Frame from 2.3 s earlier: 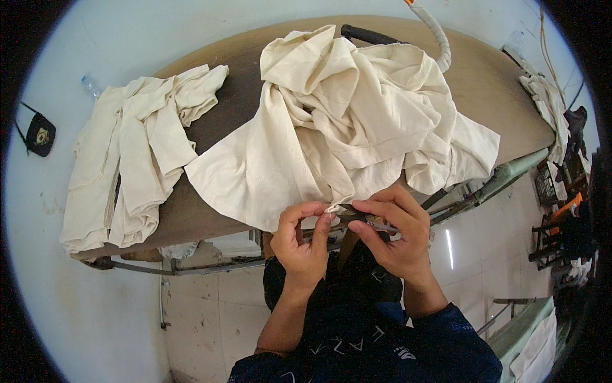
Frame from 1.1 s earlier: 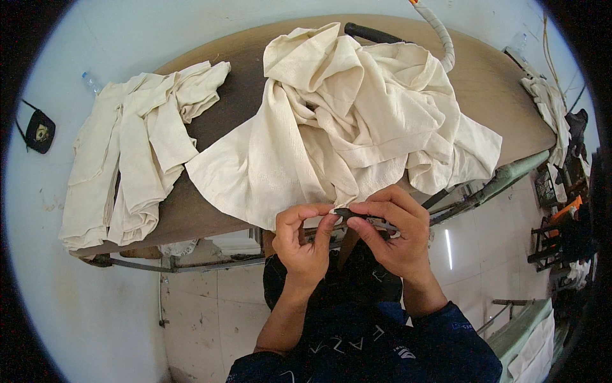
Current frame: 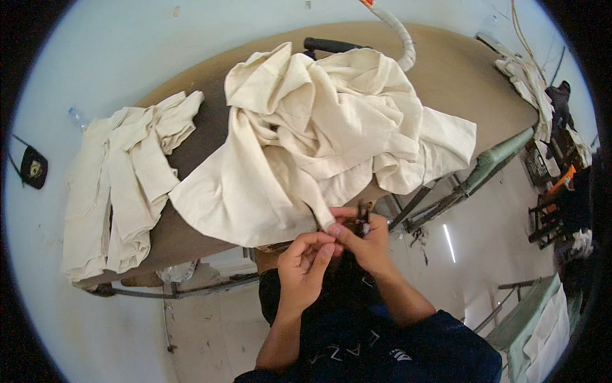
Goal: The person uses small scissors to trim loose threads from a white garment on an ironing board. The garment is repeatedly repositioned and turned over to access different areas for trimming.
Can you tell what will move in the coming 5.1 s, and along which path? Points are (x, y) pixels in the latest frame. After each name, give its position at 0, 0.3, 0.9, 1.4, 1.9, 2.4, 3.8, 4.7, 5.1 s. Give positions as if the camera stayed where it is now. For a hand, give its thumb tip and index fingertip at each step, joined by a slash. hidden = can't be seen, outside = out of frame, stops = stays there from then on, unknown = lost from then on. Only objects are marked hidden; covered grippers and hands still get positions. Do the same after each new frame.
crumpled white garment: (316, 144) (314, 140) (317, 129) (297, 144) (290, 140) (279, 139) (293, 137) (282, 137) (282, 137)
small black thread scissors: (363, 218) (362, 227) (364, 100) (349, 158) (379, 154) (336, 106) (351, 168) (339, 180) (356, 187)
left hand: (326, 244)/(324, 235) (261, 210)/(248, 190) (257, 194)/(253, 184) (271, 204)/(265, 185) (185, 181)/(179, 181) (192, 197)/(179, 187) (308, 178)/(303, 179) (307, 176)/(304, 179) (313, 237)/(306, 240)
right hand: (332, 225)/(330, 210) (330, 236)/(328, 224) (359, 112)/(361, 88) (356, 155)/(344, 128) (368, 158)/(367, 129) (336, 113)/(334, 88) (344, 174)/(344, 154) (341, 187)/(341, 176) (343, 197)/(349, 173)

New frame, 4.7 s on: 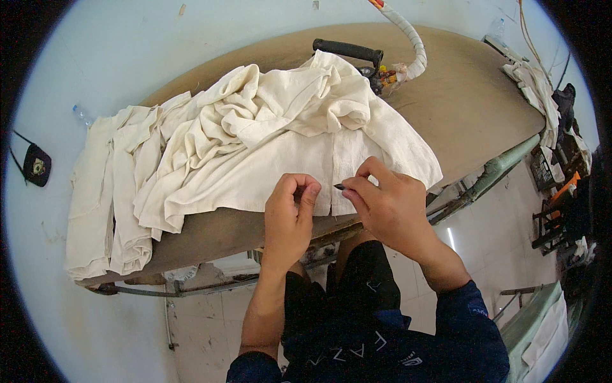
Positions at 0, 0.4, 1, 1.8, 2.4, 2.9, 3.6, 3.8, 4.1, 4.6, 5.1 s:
small black thread scissors: (348, 188) (364, 195) (355, 238) (365, 215) (359, 214) (357, 210) (351, 208) (352, 208) (353, 209) (356, 204) (347, 208)
left hand: (315, 183)/(311, 186) (319, 245)/(312, 247) (332, 285)/(327, 284) (333, 213)/(333, 198) (331, 213)/(328, 200) (315, 209)/(315, 208) (312, 218)/(316, 215) (313, 218)/(316, 213) (313, 218)/(317, 214) (310, 236)/(312, 232) (316, 230)/(312, 217)
right hand: (350, 195)/(350, 184) (351, 205)/(358, 181) (338, 244)/(339, 224) (351, 218)/(352, 203) (350, 219)/(352, 199) (344, 219)/(352, 196) (350, 218)/(336, 204) (351, 218)/(335, 203) (349, 212)/(337, 202) (350, 211)/(343, 195) (341, 217)/(340, 195)

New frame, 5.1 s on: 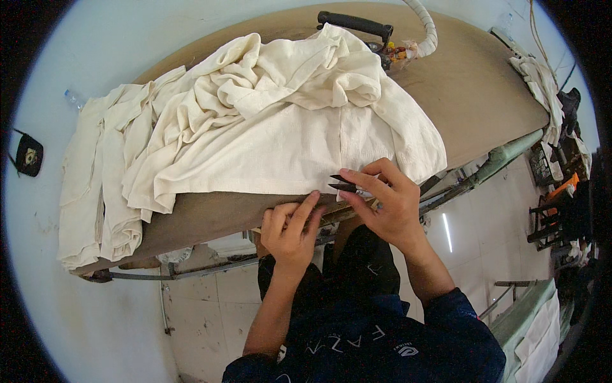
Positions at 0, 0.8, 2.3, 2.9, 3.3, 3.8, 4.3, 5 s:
small black thread scissors: (352, 187) (367, 191) (359, 147) (373, 193) (351, 176) (345, 173) (344, 176) (379, 183)
left hand: (317, 210)/(313, 196) (311, 210)/(304, 206) (329, 160)/(329, 142) (328, 174)/(339, 142) (324, 181)/(341, 145) (322, 188)/(343, 149) (331, 185)/(349, 154) (325, 176)/(337, 141)
right hand: (345, 196)/(345, 172) (358, 201)/(362, 176) (356, 152)/(353, 135) (352, 189)/(353, 163) (350, 173)/(340, 173) (350, 175)/(340, 179) (350, 176)/(340, 180) (344, 175)/(359, 144)

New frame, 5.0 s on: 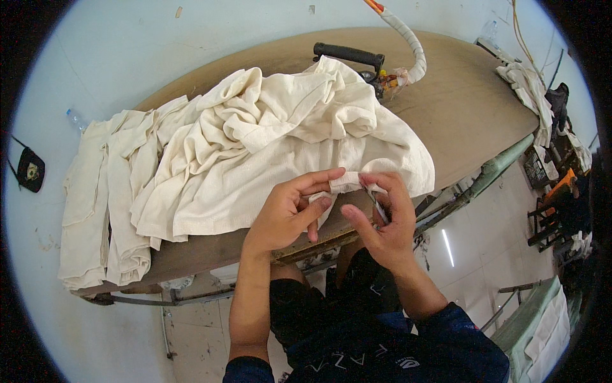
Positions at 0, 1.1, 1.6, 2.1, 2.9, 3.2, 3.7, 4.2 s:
small black thread scissors: (379, 208) (377, 168) (368, 202) (377, 177) (370, 190) (371, 218) (335, 208) (333, 207)
left hand: (328, 204)/(338, 171) (345, 200)/(334, 179) (334, 189)/(340, 182) (334, 187)/(338, 179) (325, 183)/(326, 179) (314, 182)/(311, 181) (314, 186)/(310, 186) (314, 188)/(313, 189)
right hand: (346, 203)/(358, 173) (349, 181)/(353, 170) (346, 204)/(353, 182) (355, 187)/(353, 191) (352, 189)/(354, 175) (368, 194)/(342, 200) (338, 193)/(321, 213) (335, 193)/(321, 213)

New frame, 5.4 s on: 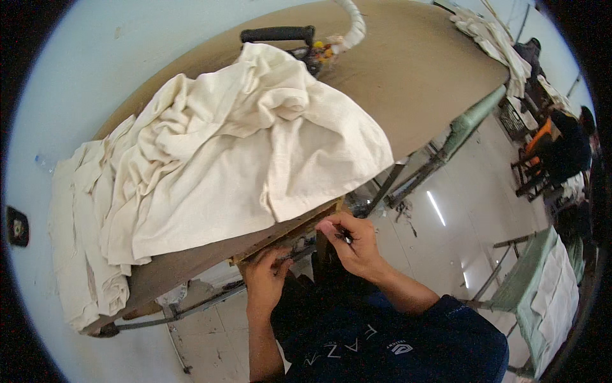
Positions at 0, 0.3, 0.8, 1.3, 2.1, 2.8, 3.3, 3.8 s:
crumpled white garment: (251, 148) (249, 151) (227, 151) (227, 156) (220, 158) (205, 154) (200, 157) (211, 155)
small black thread scissors: (342, 234) (358, 198) (360, 208) (346, 224) (355, 258) (300, 238) (282, 225) (286, 183)
left hand: (289, 254)/(285, 248) (308, 222)/(299, 213) (224, 201)/(217, 198) (253, 237)/(264, 223) (314, 238)/(321, 224) (244, 221)/(243, 224) (243, 227)/(244, 223) (218, 203)/(226, 205)
right hand: (323, 228)/(323, 216) (340, 195)/(350, 177) (331, 211)/(330, 204) (321, 230)/(331, 225) (321, 255)/(328, 247) (289, 253)/(279, 218) (299, 234)/(272, 219) (274, 190)/(278, 167)

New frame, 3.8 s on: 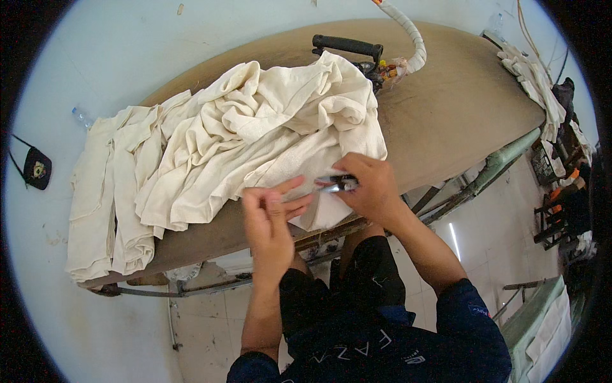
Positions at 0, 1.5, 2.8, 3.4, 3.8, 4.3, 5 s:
crumpled white garment: (268, 144) (263, 141) (257, 142) (248, 150) (250, 138) (277, 128) (269, 127)
small black thread scissors: (338, 183) (326, 136) (309, 209) (357, 238) (277, 178) (396, 75) (346, 106)
left hand: (275, 187)/(280, 191) (297, 189)/(296, 183) (287, 197)/(286, 193) (283, 260)/(280, 255) (241, 231)/(229, 227) (215, 200)/(212, 185) (227, 211)/(215, 193)
right hand: (326, 187)/(334, 167) (308, 144)/(326, 136) (315, 196)/(304, 217) (325, 261)/(332, 218) (276, 190)/(263, 157) (383, 79)/(389, 75) (316, 111)/(329, 103)

